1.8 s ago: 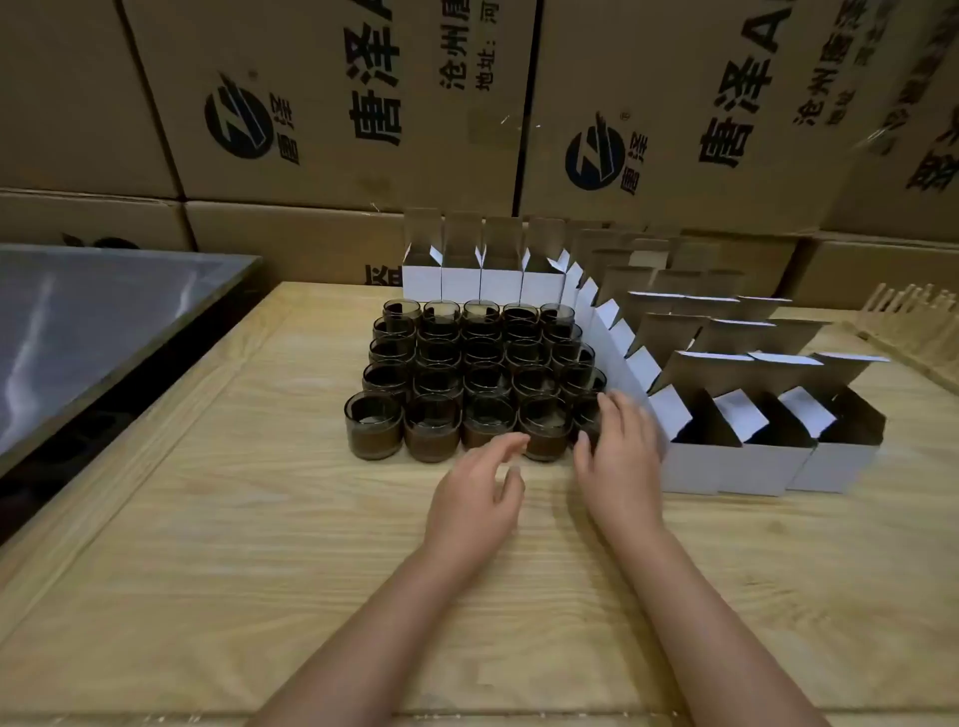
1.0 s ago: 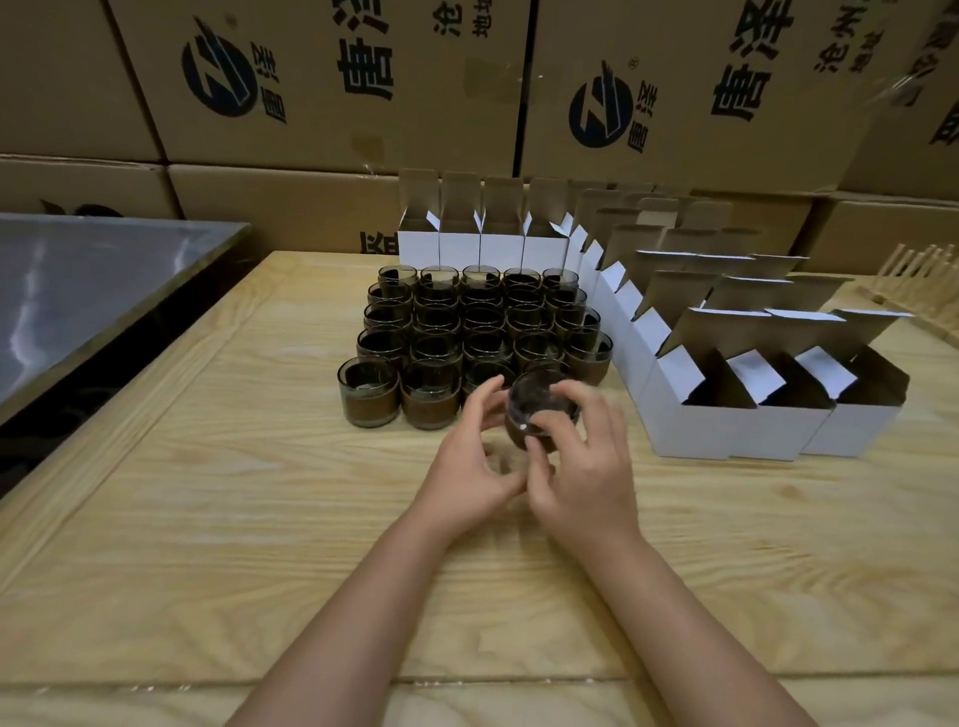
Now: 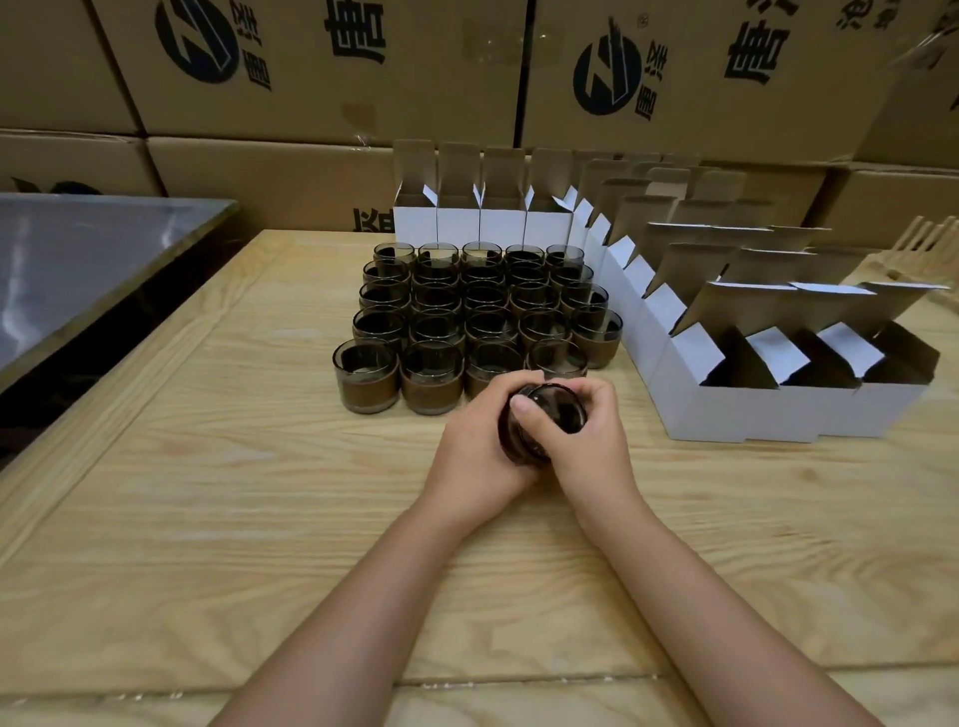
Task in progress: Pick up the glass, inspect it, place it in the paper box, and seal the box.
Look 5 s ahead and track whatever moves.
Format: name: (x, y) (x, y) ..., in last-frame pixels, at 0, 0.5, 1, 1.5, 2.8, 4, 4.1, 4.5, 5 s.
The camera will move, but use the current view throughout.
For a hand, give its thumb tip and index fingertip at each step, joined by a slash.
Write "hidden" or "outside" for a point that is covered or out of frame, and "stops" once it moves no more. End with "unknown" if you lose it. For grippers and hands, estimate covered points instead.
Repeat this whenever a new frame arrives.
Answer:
smoky glass cup with brown sleeve: (541, 424) (532, 413) (521, 404) (542, 420) (536, 393) (546, 414) (543, 413) (528, 407) (512, 404)
left hand: (548, 461)/(544, 375) (563, 453)/(533, 364) (558, 452)/(517, 363) (556, 459)/(540, 372) (566, 442)/(527, 354) (516, 382)/(527, 404) (512, 379)/(523, 403) (493, 374)/(525, 393) (477, 367)/(521, 387)
right hand: (508, 403)/(552, 382) (560, 371)/(543, 384) (528, 435)/(531, 371) (511, 408)/(552, 378) (567, 375)/(544, 361) (518, 388)/(524, 389) (501, 410)/(524, 386) (501, 456)/(512, 383) (536, 418)/(520, 375)

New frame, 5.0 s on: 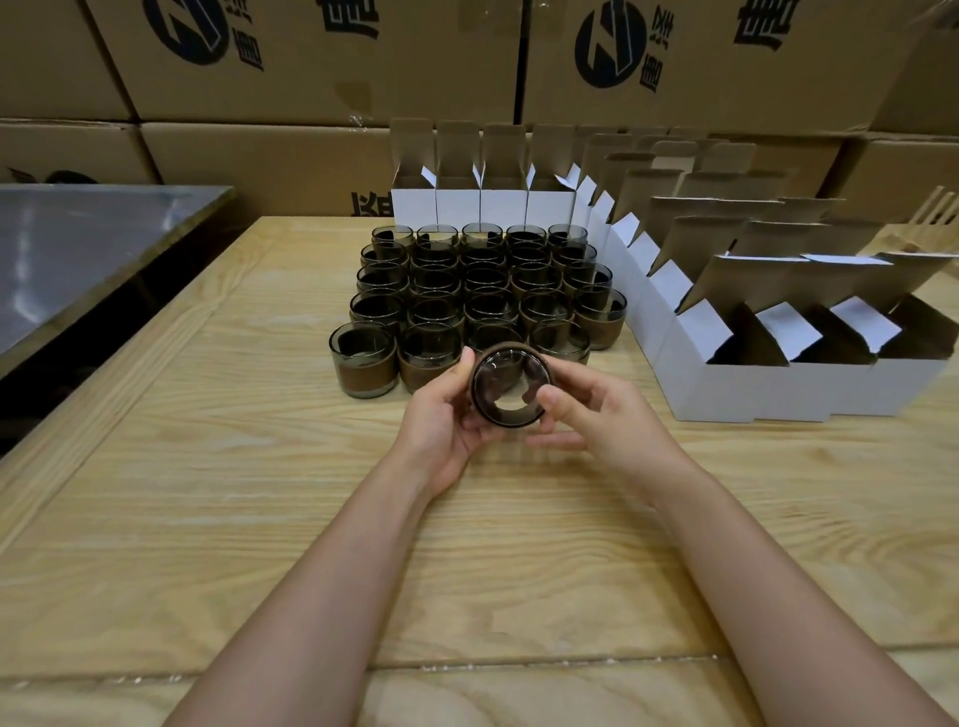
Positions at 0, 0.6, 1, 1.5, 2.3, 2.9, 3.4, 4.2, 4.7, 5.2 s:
smoky glass cup with brown sleeve: (511, 385) (534, 391) (534, 384) (528, 382) (529, 383) (529, 373) (542, 366) (549, 350) (529, 348) (539, 348)
left hand: (475, 348)/(521, 368) (492, 361)/(532, 371) (492, 367)/(534, 368) (486, 353)/(528, 369) (492, 356)/(528, 373) (487, 344)/(538, 365) (514, 364)/(521, 353) (522, 361)/(538, 342) (506, 374)/(504, 339) (534, 376)/(513, 335)
right hand: (535, 398)/(520, 356) (540, 352)/(528, 362) (494, 378)/(545, 338) (531, 362)/(533, 345) (480, 387)/(537, 349) (480, 416)/(547, 320) (487, 421)/(567, 305) (553, 364)/(564, 346) (528, 369)/(564, 335) (542, 359)/(562, 353)

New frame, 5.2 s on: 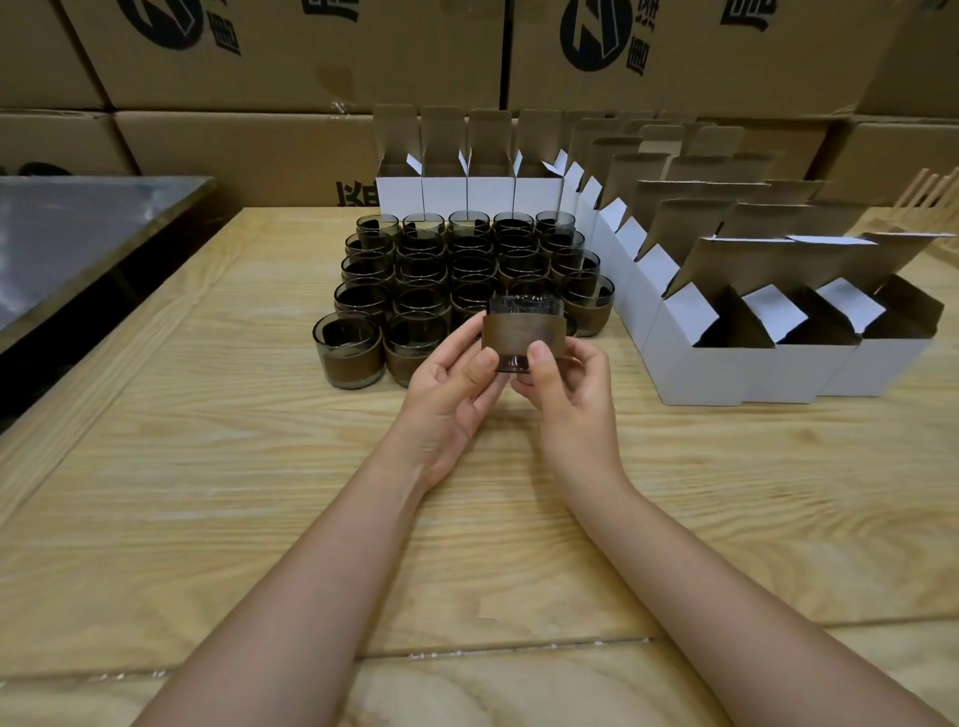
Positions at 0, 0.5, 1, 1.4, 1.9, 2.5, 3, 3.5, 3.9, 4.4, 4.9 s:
left hand: (518, 361)/(499, 322) (505, 366)/(510, 334) (525, 378)/(496, 327) (532, 385)/(515, 333) (536, 389)/(496, 324) (537, 398)/(501, 315) (537, 397)/(497, 313) (534, 397)/(496, 313) (540, 395)/(500, 320) (544, 402)/(492, 303) (535, 395)/(504, 316)
right hand: (527, 345)/(548, 339) (534, 346)/(526, 332) (526, 345)/(533, 338) (547, 343)/(505, 343) (532, 344)/(533, 335) (556, 340)/(510, 338) (531, 343)/(531, 337) (562, 337)/(524, 338) (553, 331)/(517, 334) (537, 340)/(519, 341) (554, 334)/(513, 343)

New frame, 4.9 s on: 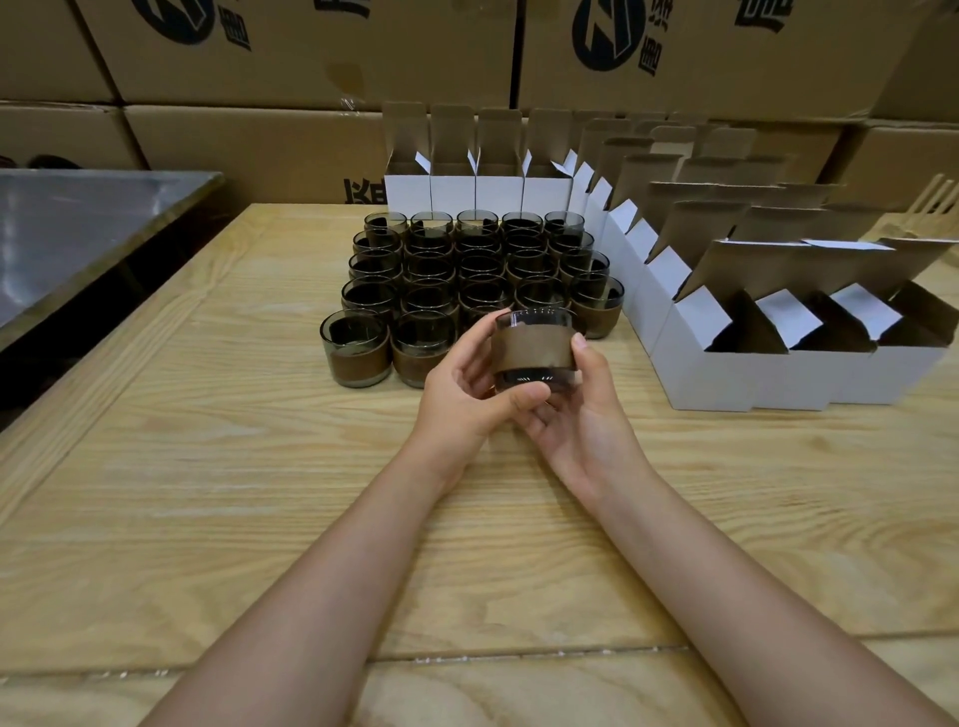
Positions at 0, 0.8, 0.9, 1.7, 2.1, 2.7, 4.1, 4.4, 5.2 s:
smoky glass cup with brown sleeve: (533, 351) (535, 358) (535, 357) (535, 374) (538, 380) (542, 372) (530, 373) (539, 367) (501, 390)
left hand: (545, 398)/(514, 317) (547, 389)/(524, 336) (542, 389)/(519, 329) (545, 435)/(528, 337) (544, 435)/(537, 341) (554, 429)/(532, 333) (537, 402)/(519, 325) (553, 410)/(524, 321) (521, 428)/(499, 350)
right hand: (564, 336)/(522, 344) (561, 344)/(523, 344) (563, 345)/(522, 342) (561, 362)/(526, 329) (571, 370)/(530, 330) (573, 345)/(533, 344) (555, 353)/(527, 315) (574, 336)/(528, 323) (526, 367)/(507, 368)

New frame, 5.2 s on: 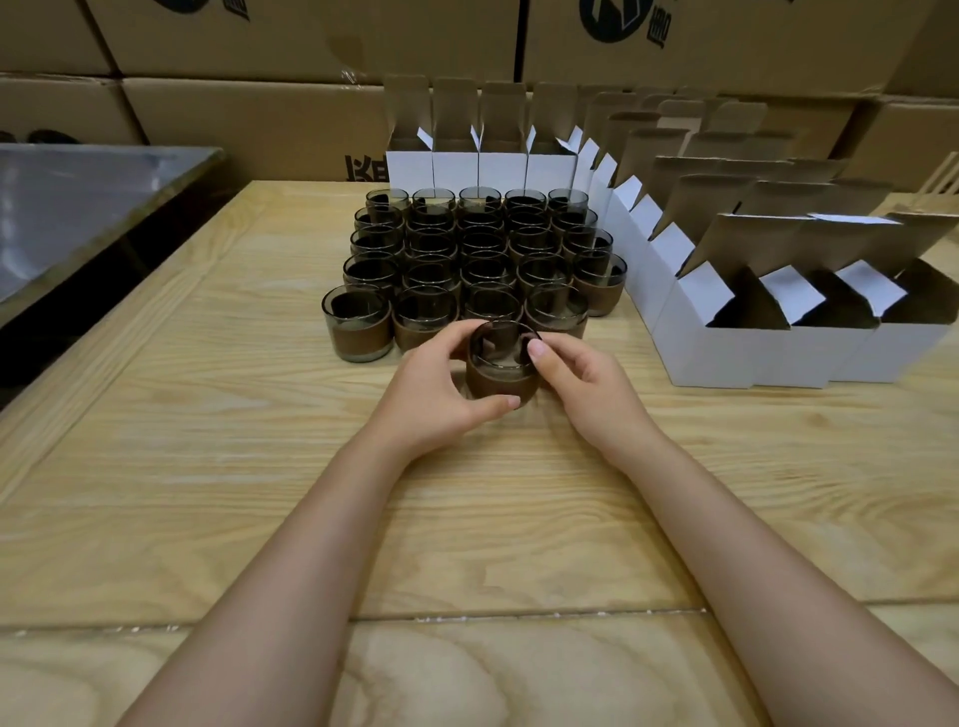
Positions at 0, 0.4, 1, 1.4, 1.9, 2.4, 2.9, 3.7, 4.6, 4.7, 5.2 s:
smoky glass cup with brown sleeve: (502, 364) (497, 366) (491, 364) (484, 365) (484, 365) (484, 365) (484, 365) (482, 366) (578, 312) (580, 315) (581, 352)
small white paper box: (718, 331) (718, 331) (697, 339) (596, 376) (605, 387) (613, 400) (630, 404) (628, 400) (592, 377) stops
left hand: (521, 402)/(500, 325) (513, 397)/(488, 314) (520, 357)/(466, 271) (587, 383)/(586, 308) (603, 393)/(611, 335) (597, 387)/(568, 337) (633, 424)/(578, 316) (610, 419)/(581, 377) (590, 402)/(531, 303) (589, 402)/(528, 304) (579, 400)/(521, 307)
right hand: (527, 341)/(508, 342) (601, 307)/(598, 320) (692, 313)/(716, 284) (578, 343)/(582, 323) (613, 326)/(601, 312) (694, 370)/(639, 297) (671, 290)/(665, 247) (469, 373)/(478, 314) (552, 299)/(566, 257) (562, 306)/(573, 260) (542, 356)/(566, 313)

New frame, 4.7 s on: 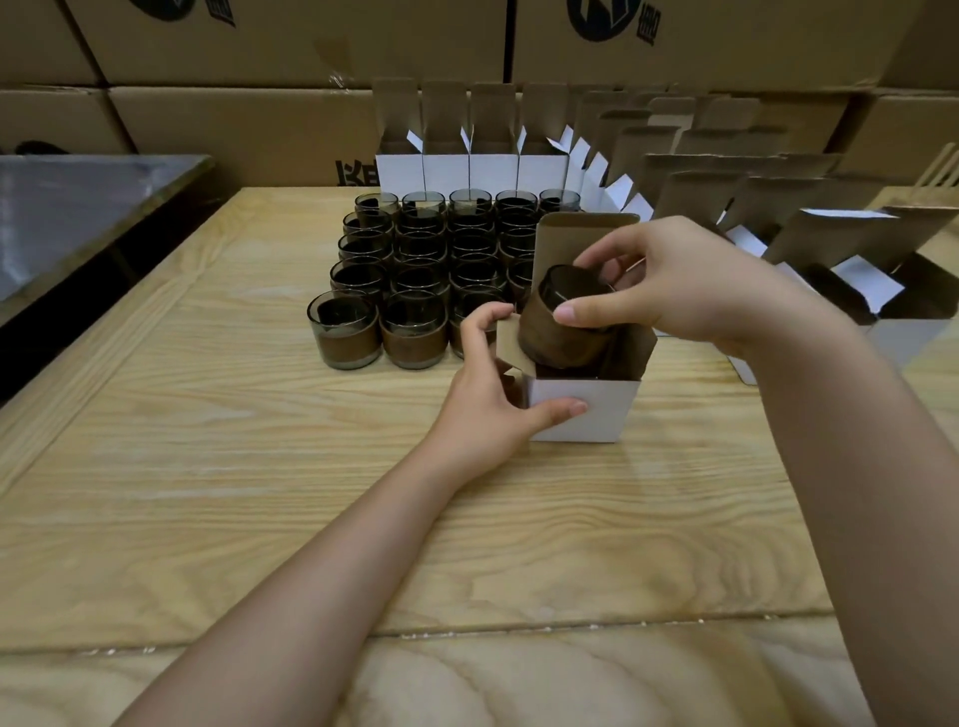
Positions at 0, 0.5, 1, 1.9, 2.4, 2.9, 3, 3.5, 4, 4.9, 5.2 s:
smoky glass cup with brown sleeve: (566, 318) (570, 355) (573, 363) hidden hidden hidden hidden hidden hidden hidden hidden
small white paper box: (583, 381) (578, 379) (579, 379) (573, 376) (566, 371) (561, 369) (561, 370) (499, 396) (219, 357) hidden hidden
left hand: (580, 406)/(516, 307) (570, 404)/(509, 310) (574, 400)/(509, 294) (579, 395)/(549, 324) (556, 395)/(500, 329) (558, 395)/(514, 323) (562, 393)/(538, 327) (509, 404)/(484, 373) (186, 411)/(184, 347) unknown
right hand: (547, 309)/(560, 262) (531, 360)/(556, 316) (641, 236)/(621, 232) (590, 307)/(592, 317) (577, 345)/(563, 323) (570, 348)/(548, 343) (582, 343)/(550, 343) (559, 361)/(518, 313) (487, 424)/(455, 397) unknown

